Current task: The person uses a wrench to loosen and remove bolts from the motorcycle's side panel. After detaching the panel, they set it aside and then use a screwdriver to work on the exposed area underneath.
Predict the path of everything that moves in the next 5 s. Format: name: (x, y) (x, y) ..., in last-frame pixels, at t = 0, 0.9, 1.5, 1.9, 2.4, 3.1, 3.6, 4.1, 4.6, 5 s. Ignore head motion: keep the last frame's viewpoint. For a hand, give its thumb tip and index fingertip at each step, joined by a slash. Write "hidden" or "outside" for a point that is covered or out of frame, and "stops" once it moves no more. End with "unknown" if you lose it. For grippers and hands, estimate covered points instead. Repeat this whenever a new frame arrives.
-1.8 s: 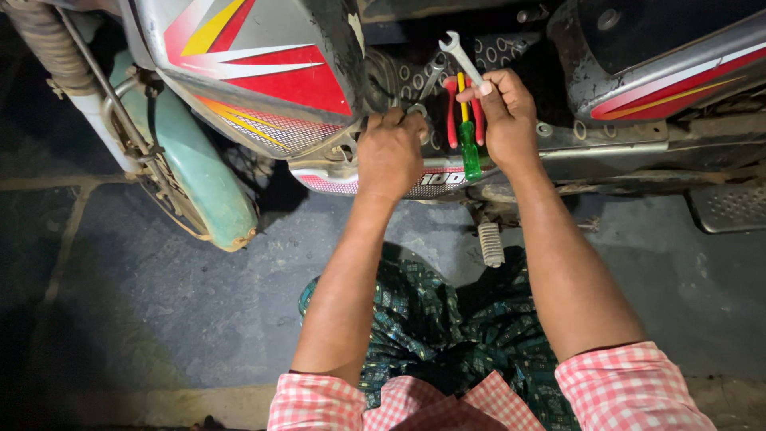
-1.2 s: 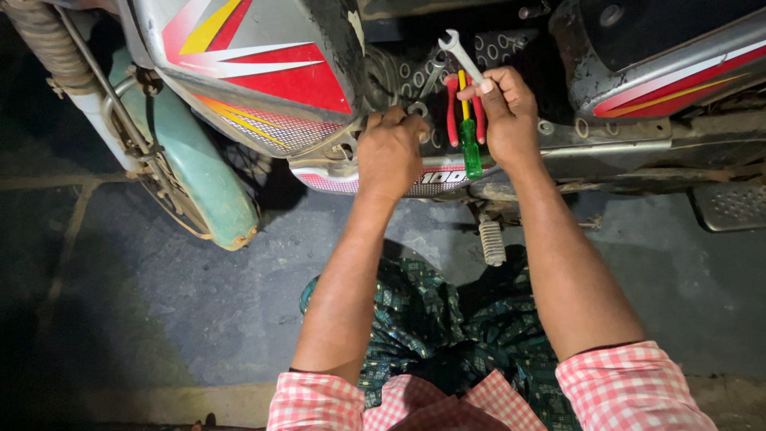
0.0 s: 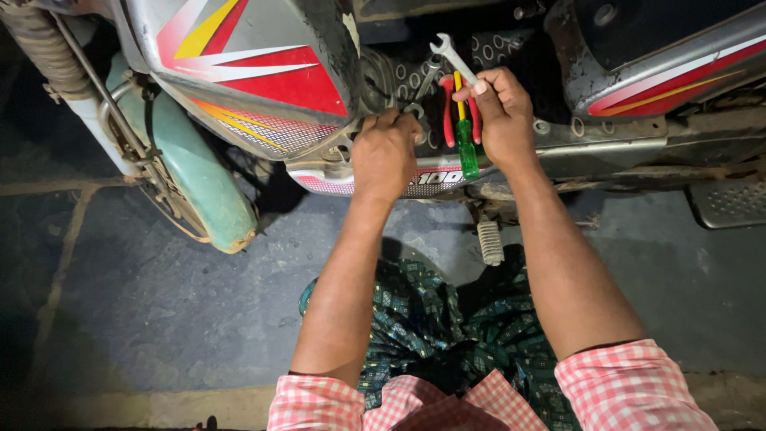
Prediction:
silver open-end wrench: (458, 62) (457, 61) (447, 98) hidden hidden (417, 107) (435, 99) (476, 101) (553, 142) (542, 143)
left hand: (410, 132)/(414, 133) (408, 138)/(416, 132) (391, 165)/(404, 122) (397, 138)/(398, 103) (360, 95)/(388, 68) (388, 104)/(391, 77) (415, 137)/(423, 125) (419, 139)/(427, 129) (419, 133)/(424, 123) (426, 129)/(421, 108)
right hand: (476, 80)/(466, 89) (478, 81)/(470, 86) (459, 108)/(458, 98) (428, 138)/(431, 126) (424, 137)/(426, 123) (425, 137)/(421, 126) (447, 112)/(449, 100) (499, 116)/(493, 101) (564, 158)/(566, 150) (544, 166)/(549, 149)

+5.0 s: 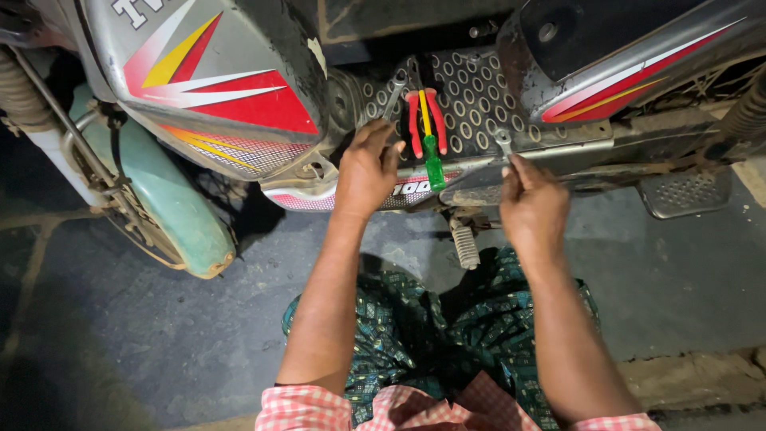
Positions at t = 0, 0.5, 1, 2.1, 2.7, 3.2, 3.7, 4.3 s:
silver open-end wrench: (506, 151) (507, 147) (507, 146) (514, 156) (513, 152) (514, 148) (532, 141) (514, 153)
left hand: (396, 145)/(390, 125) (496, 149)/(504, 142) (499, 143)/(505, 136) (483, 144)/(505, 128) (487, 144)/(506, 132) (495, 148)/(516, 132) (486, 145)/(511, 125) (485, 142)/(510, 129)
right hand: (510, 172)/(513, 156) (496, 165)/(503, 151) (497, 171)/(505, 144) (516, 180)/(523, 162) (510, 171)/(516, 155) (506, 168)/(513, 148) (555, 161)/(543, 136) (519, 180)/(521, 159)

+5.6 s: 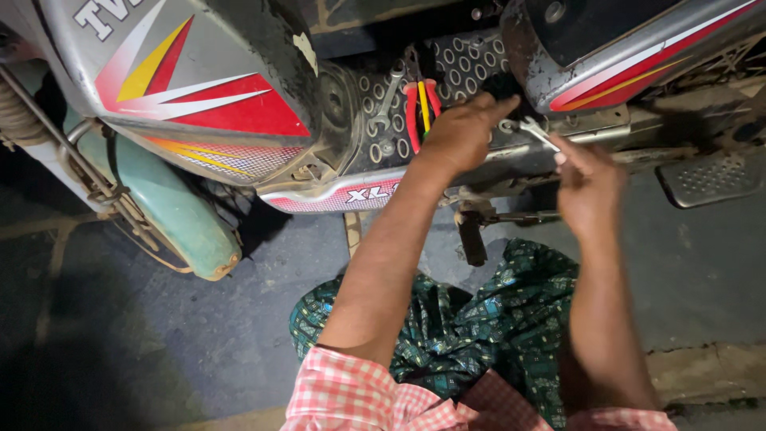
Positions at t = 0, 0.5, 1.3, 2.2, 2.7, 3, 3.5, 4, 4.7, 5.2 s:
left hand: (480, 136)/(515, 94) (481, 109)/(495, 83) (482, 130)/(488, 117) (492, 137)/(494, 112) stops
right hand: (563, 160)/(550, 133) (480, 130)/(484, 104) (511, 124)/(516, 117) stops

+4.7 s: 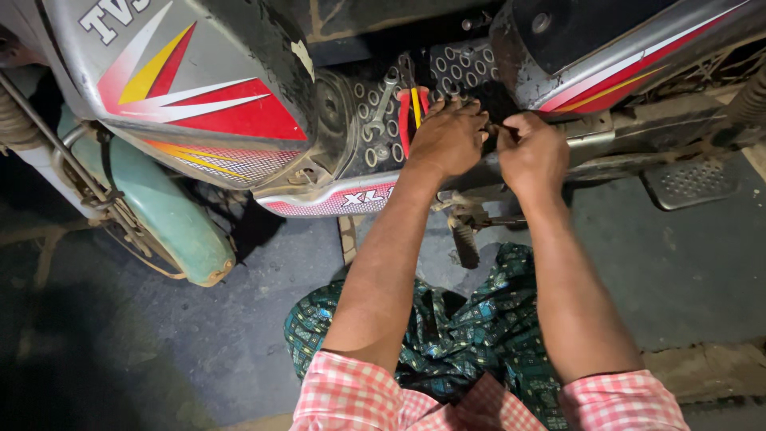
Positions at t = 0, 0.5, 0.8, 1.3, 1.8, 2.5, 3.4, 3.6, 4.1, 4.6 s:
left hand: (482, 137)/(483, 115) (482, 137)/(484, 114) (483, 138)/(489, 115) (450, 128)/(475, 110) (477, 132)/(485, 117) stops

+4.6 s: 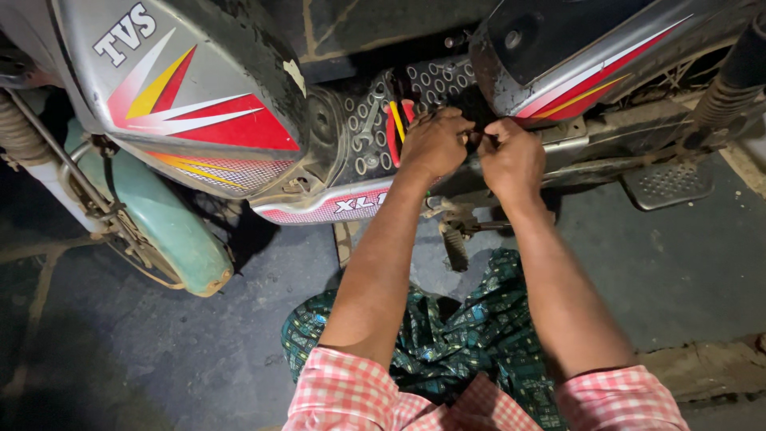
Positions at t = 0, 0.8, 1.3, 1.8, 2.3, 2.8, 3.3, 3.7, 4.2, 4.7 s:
small bolt with washer: hidden (479, 135) (480, 136) (503, 129) (502, 143) (483, 170) (479, 176) (480, 173) (462, 132) (471, 129)
left hand: (466, 138)/(470, 123) (468, 139)/(472, 126) (463, 140)/(473, 127) (477, 148)/(477, 133) (478, 142)/(486, 135) (471, 173)/(479, 163) (468, 185)/(474, 165) (467, 183)/(476, 163) (370, 169)/(370, 157) (361, 182)/(361, 142)
right hand: (484, 139)/(490, 128) (482, 139)/(490, 125) (482, 140)/(489, 127) (503, 126)/(501, 129) (517, 142)/(515, 135) (490, 183)/(495, 170) (480, 183)/(487, 165) (482, 177)/(486, 162) (471, 128)/(460, 124) (487, 132)/(469, 116)

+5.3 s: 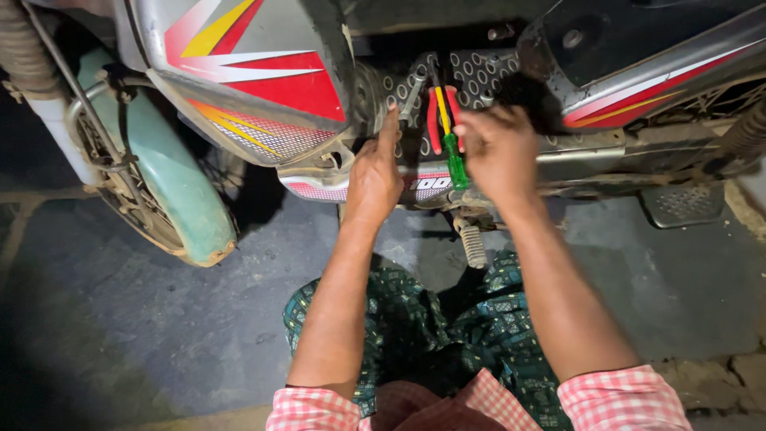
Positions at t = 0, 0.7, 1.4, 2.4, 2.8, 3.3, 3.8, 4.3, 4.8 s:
small bolt with washer: hidden (413, 137) (411, 152) (408, 155) (410, 157) (478, 139) (518, 133) stops
left hand: (392, 169)/(388, 105) (396, 165)/(372, 103) (401, 157)/(406, 147) (397, 154)/(398, 133) (400, 157)/(408, 149) (398, 166)/(400, 147) (390, 180)/(390, 166) (347, 199)/(350, 197) (289, 183)/(273, 171)
right hand: (471, 130)/(462, 116) (413, 132)/(408, 129) (438, 184)/(437, 178) (415, 161)/(410, 154) (410, 162)/(410, 143) (485, 142)/(480, 129) (523, 138)/(520, 132) (563, 149)/(565, 139) (610, 140)/(621, 136)

